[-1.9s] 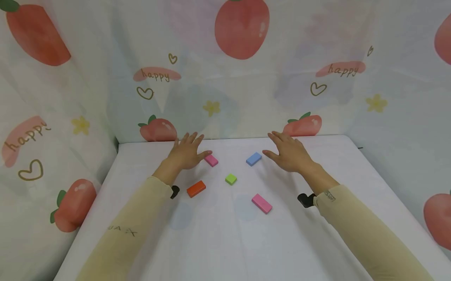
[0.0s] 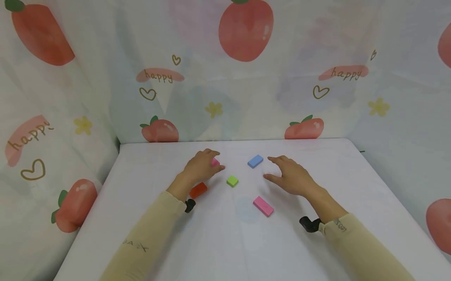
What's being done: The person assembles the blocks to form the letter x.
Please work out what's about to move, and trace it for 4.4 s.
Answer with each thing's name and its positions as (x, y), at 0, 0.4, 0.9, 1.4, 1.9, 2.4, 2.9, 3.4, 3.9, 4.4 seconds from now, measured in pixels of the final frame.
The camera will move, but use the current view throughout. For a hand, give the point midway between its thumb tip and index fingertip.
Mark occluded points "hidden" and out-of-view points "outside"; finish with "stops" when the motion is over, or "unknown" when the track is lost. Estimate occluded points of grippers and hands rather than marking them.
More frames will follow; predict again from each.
pink rectangular block: (264, 206) (264, 206) (264, 206) (264, 206) (264, 206) (263, 205) (263, 204) (261, 203) (258, 200) (256, 198)
left hand: (230, 161) (233, 165) (237, 171) (240, 175) (240, 177) stops
right hand: (274, 167) (273, 173) (272, 178) (269, 188) (268, 197) (267, 203) (267, 203) (265, 202) (263, 199) (261, 197)

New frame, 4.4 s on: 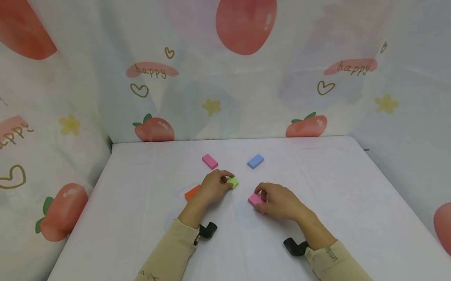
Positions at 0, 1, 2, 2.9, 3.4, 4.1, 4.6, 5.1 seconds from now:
pink rectangular block: (257, 202) (248, 196) (244, 192) stops
right hand: (262, 201) (253, 194) (249, 191) (248, 189) stops

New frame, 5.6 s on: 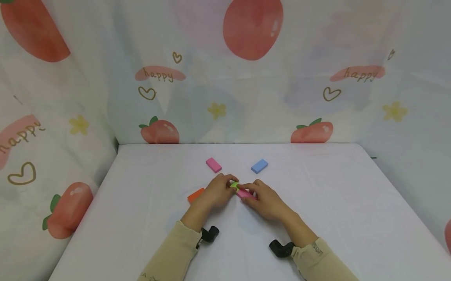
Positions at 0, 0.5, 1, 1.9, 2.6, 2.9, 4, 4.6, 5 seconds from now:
orange rectangular block: (196, 196) (196, 196) (196, 196) (196, 196) (196, 196) (200, 194) (200, 195) (204, 197) (208, 196)
left hand: (246, 185) (245, 185) (241, 184) (227, 187) (214, 190) (211, 192) (208, 194) (213, 195) (217, 196)

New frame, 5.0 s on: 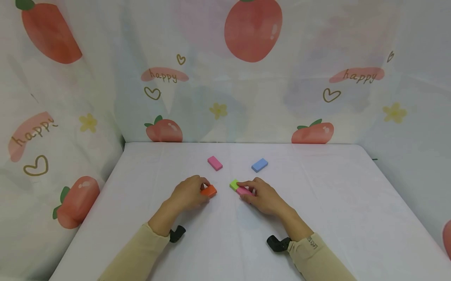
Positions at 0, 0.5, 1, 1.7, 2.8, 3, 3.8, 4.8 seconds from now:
orange rectangular block: (208, 192) (211, 192) (213, 193) (217, 192) (223, 192) (224, 191) stops
left hand: (217, 192) (220, 192) (222, 193) (227, 193) (233, 194) (233, 193) (236, 193) (238, 191)

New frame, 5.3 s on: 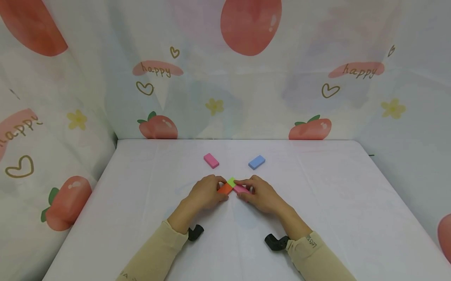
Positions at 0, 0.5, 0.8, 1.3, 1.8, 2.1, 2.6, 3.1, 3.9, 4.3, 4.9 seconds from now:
right hand: (244, 188) (244, 188) (244, 188) (244, 189) (244, 188) (244, 188) (244, 188) (244, 188) (244, 186) (247, 184) (252, 179)

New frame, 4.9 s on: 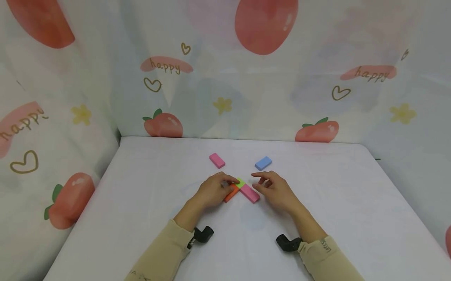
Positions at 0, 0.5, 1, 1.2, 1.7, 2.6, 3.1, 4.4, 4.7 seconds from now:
blue rectangular block: (263, 163) (263, 163) (263, 163) (263, 163) (263, 163) (263, 163) (263, 164) (257, 171) (255, 173)
right hand: (260, 180) (271, 171) (274, 164) (275, 163) (272, 162) (268, 166) (267, 166) (261, 174) (258, 175)

